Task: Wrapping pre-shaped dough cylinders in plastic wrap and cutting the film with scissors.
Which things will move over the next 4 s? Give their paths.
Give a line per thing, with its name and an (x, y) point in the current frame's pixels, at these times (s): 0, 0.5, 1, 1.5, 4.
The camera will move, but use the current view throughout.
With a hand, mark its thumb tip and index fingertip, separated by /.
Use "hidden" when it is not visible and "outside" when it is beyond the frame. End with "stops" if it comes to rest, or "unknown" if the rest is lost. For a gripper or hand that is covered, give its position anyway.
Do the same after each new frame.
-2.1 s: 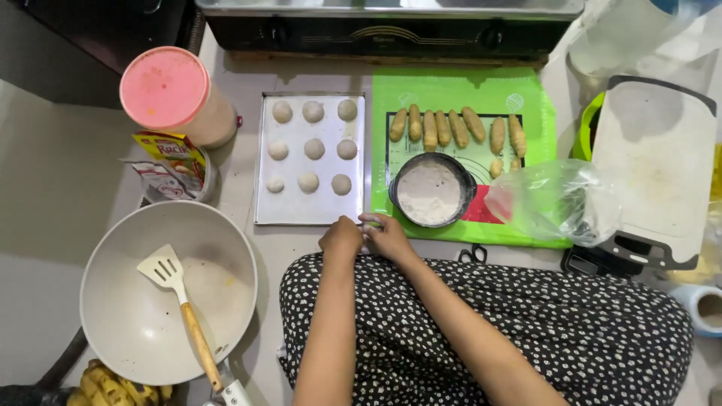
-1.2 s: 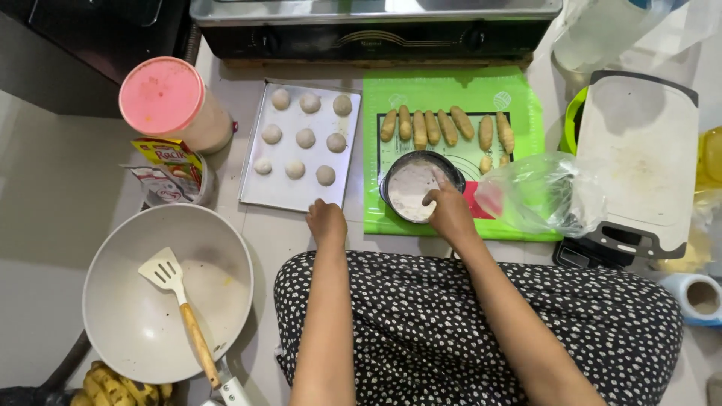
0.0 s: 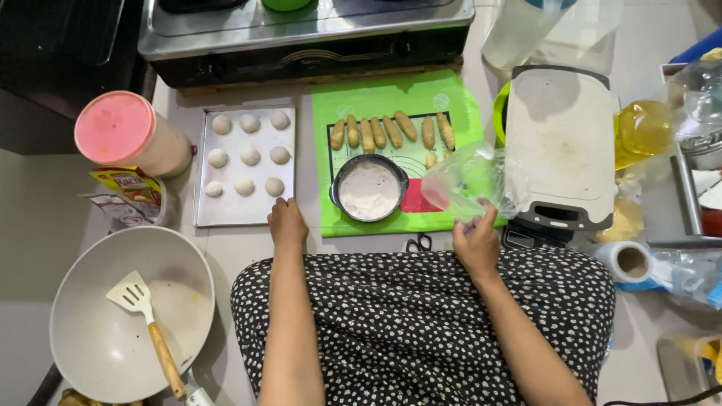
clear plastic bag: (474, 183) (472, 170) (443, 196) (432, 208) (121, 291)
left hand: (295, 221)/(292, 208) (341, 236)/(336, 220) (376, 252)/(367, 225) (392, 262)/(376, 219) (178, 268)/(161, 291)
right hand: (459, 223)/(480, 204) (475, 219)/(471, 208) (466, 223)/(467, 223) (483, 224)/(479, 223) (422, 229)/(416, 225)

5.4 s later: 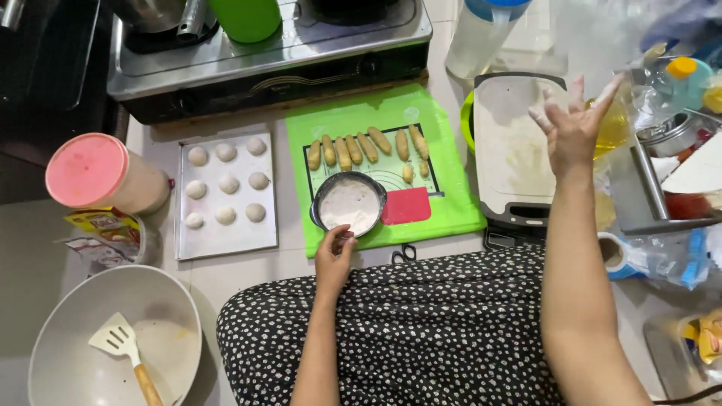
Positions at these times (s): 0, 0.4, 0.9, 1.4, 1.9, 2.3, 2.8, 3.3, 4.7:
black bowl of flour: (347, 205) (347, 205) (347, 205) (347, 205) (347, 205) (347, 205) (346, 203) (300, 201) (206, 254)
white cutting board with gray ends: (519, 147) (519, 147) (538, 123) (563, 111) (518, 135) stops
left hand: (353, 243)/(349, 227) (330, 234)/(329, 227) (323, 235)/(322, 228) (321, 235)/(321, 228) (322, 234)/(322, 227) (322, 233)/(314, 225) (331, 231)/(316, 222) (304, 228)/(284, 230) (197, 281)/(179, 279)
right hand: (549, 110)/(621, 79) (474, 213)/(464, 223) (526, 199)/(525, 200) (544, 200)/(539, 194) (474, 192)/(478, 197) (456, 202)/(455, 206) (423, 236)/(420, 224) (405, 257)/(402, 245) (395, 264)/(409, 251)

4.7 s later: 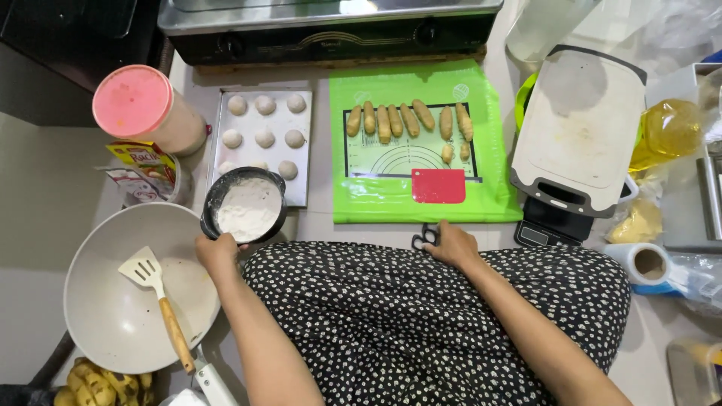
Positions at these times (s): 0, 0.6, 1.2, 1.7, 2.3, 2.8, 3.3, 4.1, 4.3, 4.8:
black bowl of flour: (245, 206) (231, 191) (252, 215) (255, 216) (253, 209) (266, 214) (263, 219) (255, 220) stops
black-handled scissors: (425, 238) (417, 242) (414, 245) (412, 243) (412, 244) (418, 238) (563, 187) (585, 173) stops
left hand: (231, 232)/(214, 228) (220, 228)/(206, 223) (223, 242)/(215, 237) (224, 231)/(213, 224) (228, 229)/(210, 218) (239, 227)/(219, 218) (307, 216)/(306, 209) (426, 236)/(426, 222) (418, 230)/(419, 219) (419, 232)/(422, 224)
right hand: (425, 245)/(441, 235) (413, 254)/(430, 243) (416, 256)/(414, 238) (415, 255)/(413, 239) (414, 256)/(411, 239) (418, 246)/(418, 234) (558, 190)/(550, 193) (625, 215)/(625, 220) (638, 248)/(653, 234) (634, 249)/(671, 247)

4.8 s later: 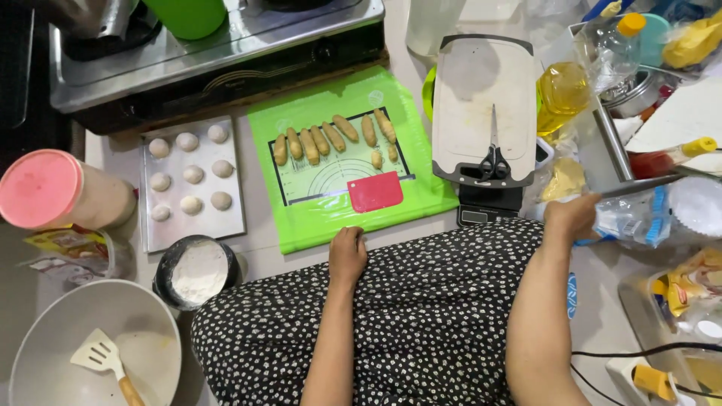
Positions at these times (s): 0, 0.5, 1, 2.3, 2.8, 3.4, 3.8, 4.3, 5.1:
roll of plastic wrap: (578, 219) (453, 172) (405, 199) (387, 203) (376, 209) (373, 205) (372, 209) (384, 236) (383, 235)
left hand: (360, 241)/(361, 233) (356, 236)/(360, 226) (363, 237)/(363, 233) (364, 237)/(362, 216) (359, 230)/(355, 231) (366, 229)/(357, 222) (367, 239)/(368, 216) (373, 233)/(372, 233) (376, 229)/(371, 228)
right hand: (555, 207)/(583, 197) (469, 180)/(489, 166) (425, 194)/(431, 180) (415, 197)/(416, 198) (402, 205)/(403, 198) (386, 236)/(387, 206) (384, 231)/(386, 226) (384, 227)/(382, 224) (383, 216)/(380, 207)

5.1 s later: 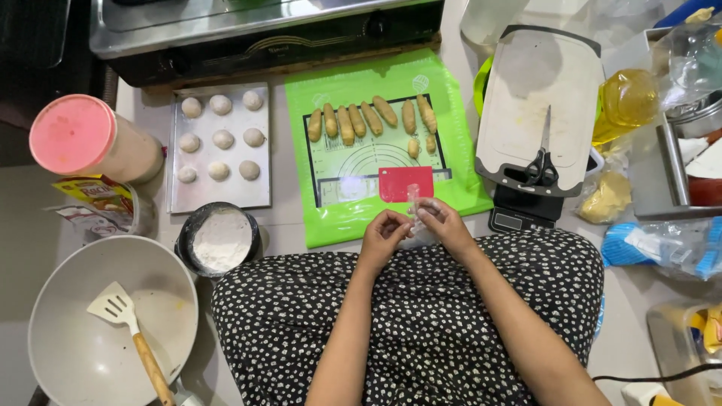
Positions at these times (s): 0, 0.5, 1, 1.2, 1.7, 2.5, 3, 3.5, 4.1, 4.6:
roll of plastic wrap: (416, 233) (417, 232) (418, 233) (417, 231) (422, 231) (420, 231) (433, 239) (432, 245) (418, 248) (410, 249)
left hand: (411, 226)/(405, 224) (406, 223)/(404, 226) (404, 222)/(405, 220) (404, 221)/(404, 223) (414, 228)/(406, 226) (404, 220)/(399, 223) (429, 228)/(424, 225) (412, 222)/(418, 227) (386, 224)/(395, 227) (390, 228)/(397, 233)
right hand: (420, 213)/(417, 203) (425, 211)/(425, 207) (424, 214)/(424, 212) (451, 194)/(446, 197) (407, 228)/(411, 218) (444, 201)/(440, 206) (451, 200)/(447, 205) (433, 231)/(446, 200) (478, 203)/(488, 199) (424, 244)/(440, 237)

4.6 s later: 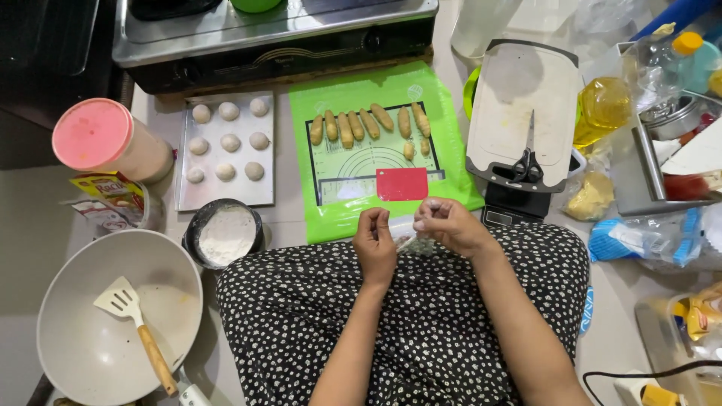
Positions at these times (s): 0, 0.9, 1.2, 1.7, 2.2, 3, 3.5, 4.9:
left hand: (383, 209)/(389, 214) (365, 222)/(372, 226) (369, 226)/(375, 229) (388, 238)/(377, 211) (410, 235)/(410, 233) (405, 237)/(404, 235) (419, 237)/(414, 238) (425, 238)/(429, 232)
right hand: (415, 226)/(429, 219) (443, 240)/(442, 233) (430, 242)/(422, 216) (414, 240)/(413, 236) (414, 233)/(415, 230) (451, 251)/(453, 229) (443, 234)/(443, 224) (428, 229)/(428, 229)

